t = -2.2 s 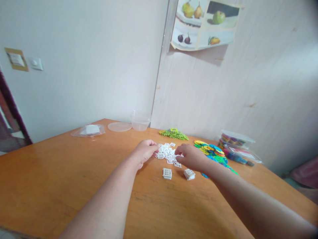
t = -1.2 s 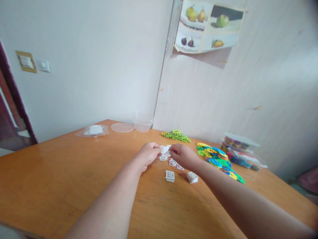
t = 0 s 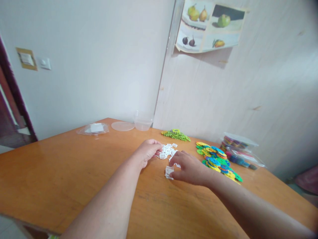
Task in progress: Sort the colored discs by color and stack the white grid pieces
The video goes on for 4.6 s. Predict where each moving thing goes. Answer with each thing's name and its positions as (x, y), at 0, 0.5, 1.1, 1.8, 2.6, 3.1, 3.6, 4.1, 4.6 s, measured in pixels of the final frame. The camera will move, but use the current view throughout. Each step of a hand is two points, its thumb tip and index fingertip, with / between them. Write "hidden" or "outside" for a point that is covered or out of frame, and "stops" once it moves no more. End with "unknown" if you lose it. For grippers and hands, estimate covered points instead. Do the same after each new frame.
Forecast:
white grid piece: hidden hidden hidden hidden (174, 149) (168, 153) (170, 161) (169, 172) (169, 171)
right hand: (172, 175)/(171, 168) (181, 160)/(180, 157) (178, 164)/(179, 159) (179, 162)/(179, 159) (178, 150)/(176, 152) (172, 154)/(172, 155) (171, 166)/(171, 161) (172, 179)/(170, 170) (173, 176)/(169, 167)

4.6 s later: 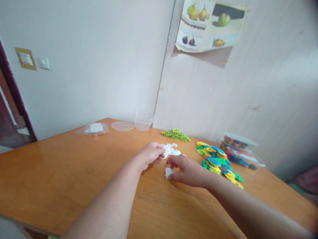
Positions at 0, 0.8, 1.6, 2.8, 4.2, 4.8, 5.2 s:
white grid piece: hidden (177, 156) (172, 163) (170, 171) hidden hidden hidden
white grid piece: hidden hidden hidden (170, 159) (170, 170) stops
right hand: (173, 176)/(169, 167) (178, 161)/(177, 156) (177, 166)/(177, 162) (171, 164)/(173, 159) (172, 178)/(171, 171) (180, 161)/(183, 159) (177, 162)/(181, 160)

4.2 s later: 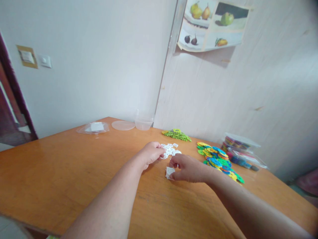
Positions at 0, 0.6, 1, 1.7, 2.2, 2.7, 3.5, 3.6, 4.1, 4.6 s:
white grid piece: hidden hidden (177, 158) (170, 153) (171, 161) (170, 170) (171, 170) (171, 170) hidden hidden
right hand: (173, 178)/(172, 171) (180, 161)/(183, 159) (178, 162)/(182, 160) (174, 159)/(171, 153) (174, 166)/(171, 161) (176, 167)/(176, 164) (176, 162)/(179, 161) (176, 163)/(179, 161) (176, 165)/(177, 162) (181, 162)/(182, 162)

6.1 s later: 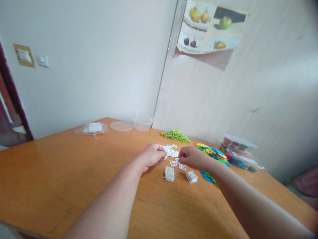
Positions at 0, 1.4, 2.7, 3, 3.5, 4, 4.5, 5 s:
white grid piece: (172, 163) (170, 168) (170, 170) (170, 170) hidden hidden hidden hidden
white grid piece: (182, 167) (182, 167) (182, 167) (181, 165) (175, 163) (170, 169) stops
left hand: (167, 156)/(166, 156) (165, 165)/(166, 164) stops
right hand: (181, 162)/(181, 161) (173, 167)/(173, 166) (185, 166)/(185, 163) (184, 170)/(185, 165) (177, 162)/(177, 161) (177, 161)/(176, 161) (176, 161)/(182, 161) (179, 167)/(182, 163)

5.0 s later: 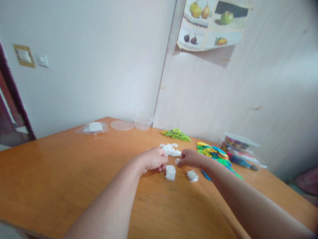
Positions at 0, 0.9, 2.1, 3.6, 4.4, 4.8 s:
white grid piece: (178, 161) (171, 168) stops
white grid piece: hidden hidden (197, 160) (193, 159) (203, 166) (197, 170)
left hand: (166, 166)/(168, 164) (166, 165)/(169, 163) (164, 148)/(162, 150) (191, 163)/(192, 160) (207, 165)/(201, 162) (203, 171)/(196, 167)
right hand: (180, 166)/(182, 162) (178, 166)/(176, 164) (217, 198)/(224, 207) (220, 200)/(224, 205) (220, 198)/(224, 205) (219, 197)/(223, 204)

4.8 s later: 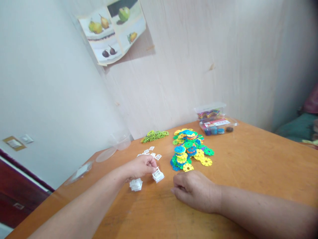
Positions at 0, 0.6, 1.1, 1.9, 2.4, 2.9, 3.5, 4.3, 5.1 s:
white grid piece: (158, 157) (158, 157) (158, 157) (156, 158) (156, 171) (157, 174) (157, 174) (157, 174) hidden
white grid piece: hidden hidden hidden hidden hidden hidden (145, 159) (152, 167) (158, 173)
left hand: (159, 171)/(156, 170) (153, 166)/(153, 166) (157, 161)/(158, 156) (156, 158)/(156, 157) (156, 171)/(156, 169) (154, 169)/(154, 169) (144, 164)/(148, 157) (152, 172)/(150, 172) (159, 183)/(160, 172)

